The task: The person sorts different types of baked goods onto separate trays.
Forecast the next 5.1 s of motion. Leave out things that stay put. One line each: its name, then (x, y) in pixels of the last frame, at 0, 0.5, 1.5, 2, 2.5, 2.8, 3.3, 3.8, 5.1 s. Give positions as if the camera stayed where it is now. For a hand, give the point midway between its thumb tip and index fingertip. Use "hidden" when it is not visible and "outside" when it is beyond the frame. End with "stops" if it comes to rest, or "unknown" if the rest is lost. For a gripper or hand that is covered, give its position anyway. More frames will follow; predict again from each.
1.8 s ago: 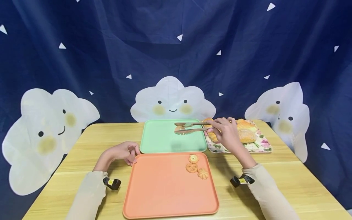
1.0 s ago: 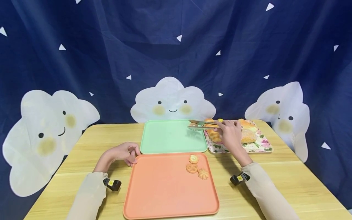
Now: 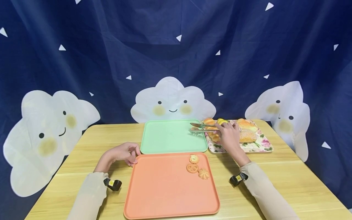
metal tongs: (210, 128) (210, 128) (208, 141) (209, 144) (207, 146) (208, 147) (207, 146) (208, 147) (204, 130)
pale round scalloped cookie: (194, 159) (194, 159) (194, 159) (194, 159) (192, 161) (194, 161) (193, 160) (193, 160) (187, 133)
right hand: (215, 127) (215, 127) (214, 138) (214, 142) (212, 145) (214, 144) (212, 143) (213, 144) (211, 128)

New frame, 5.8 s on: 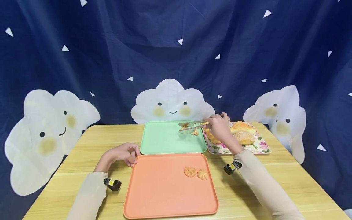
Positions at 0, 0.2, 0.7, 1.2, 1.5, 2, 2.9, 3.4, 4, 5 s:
metal tongs: (199, 125) (198, 125) (198, 127) (198, 126) (198, 128) (202, 128) (201, 141) (201, 153) (200, 151) (198, 150)
round smiley-face cookie: (190, 172) (190, 172) (190, 172) (190, 172) (190, 172) (190, 172) (190, 172) (190, 172) (185, 167) (181, 164)
right hand: (203, 123) (201, 124) (200, 126) (200, 125) (202, 126) (206, 126) (206, 138) (207, 149) (205, 148) (202, 146)

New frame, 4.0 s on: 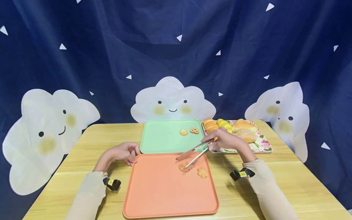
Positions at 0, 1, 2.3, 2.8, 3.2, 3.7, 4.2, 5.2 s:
metal tongs: (200, 150) (198, 149) (192, 139) (184, 125) (182, 121) (182, 120) (183, 122) (194, 119)
round smiley-face cookie: (185, 167) (181, 163) (174, 150) (167, 129) (166, 123) (168, 123) (169, 127) (168, 128)
right hand: (205, 147) (202, 145) (199, 137) (191, 123) (187, 119) (187, 118) (186, 120) (198, 120)

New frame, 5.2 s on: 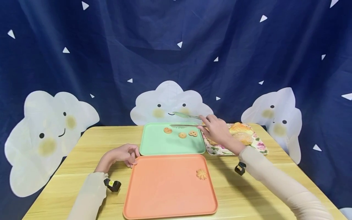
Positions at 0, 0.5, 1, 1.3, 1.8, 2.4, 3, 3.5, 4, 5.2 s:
metal tongs: (193, 122) (213, 136) (221, 154) (219, 159) (213, 158) (209, 155) (208, 154) (201, 153) (193, 144) (180, 134)
ridged flower-shaped cookie: (201, 174) (201, 174) (201, 174) (201, 174) (198, 169) (195, 163) (192, 161) (185, 161) (177, 147) (170, 137)
right hand: (197, 122) (220, 136) (228, 150) (226, 155) (219, 154) (216, 152) (214, 152) (209, 152) (201, 143) (188, 136)

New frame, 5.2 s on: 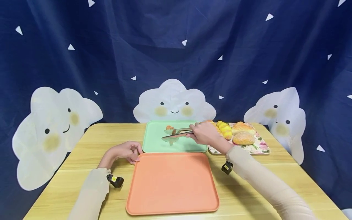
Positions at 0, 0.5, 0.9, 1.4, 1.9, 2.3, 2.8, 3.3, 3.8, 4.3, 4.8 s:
metal tongs: (183, 133) (185, 132) (184, 132) (177, 131) (176, 131) (176, 130) (176, 130) (182, 128) (193, 130) (210, 132) (226, 138)
ridged flower-shaped cookie: (173, 135) (176, 140) (175, 140) (168, 138) (166, 136) stops
right hand: (191, 134) (194, 134) (192, 134) (184, 134) (183, 133) (182, 132) (183, 132) (191, 132) (203, 135) (218, 135) (232, 139)

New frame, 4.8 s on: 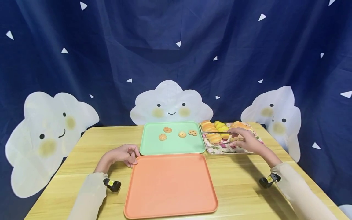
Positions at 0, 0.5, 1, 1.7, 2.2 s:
metal tongs: (223, 138) (230, 148) (232, 156) (232, 161) (232, 164)
right hand: (229, 139) (235, 148) (238, 156) (238, 161) (238, 164)

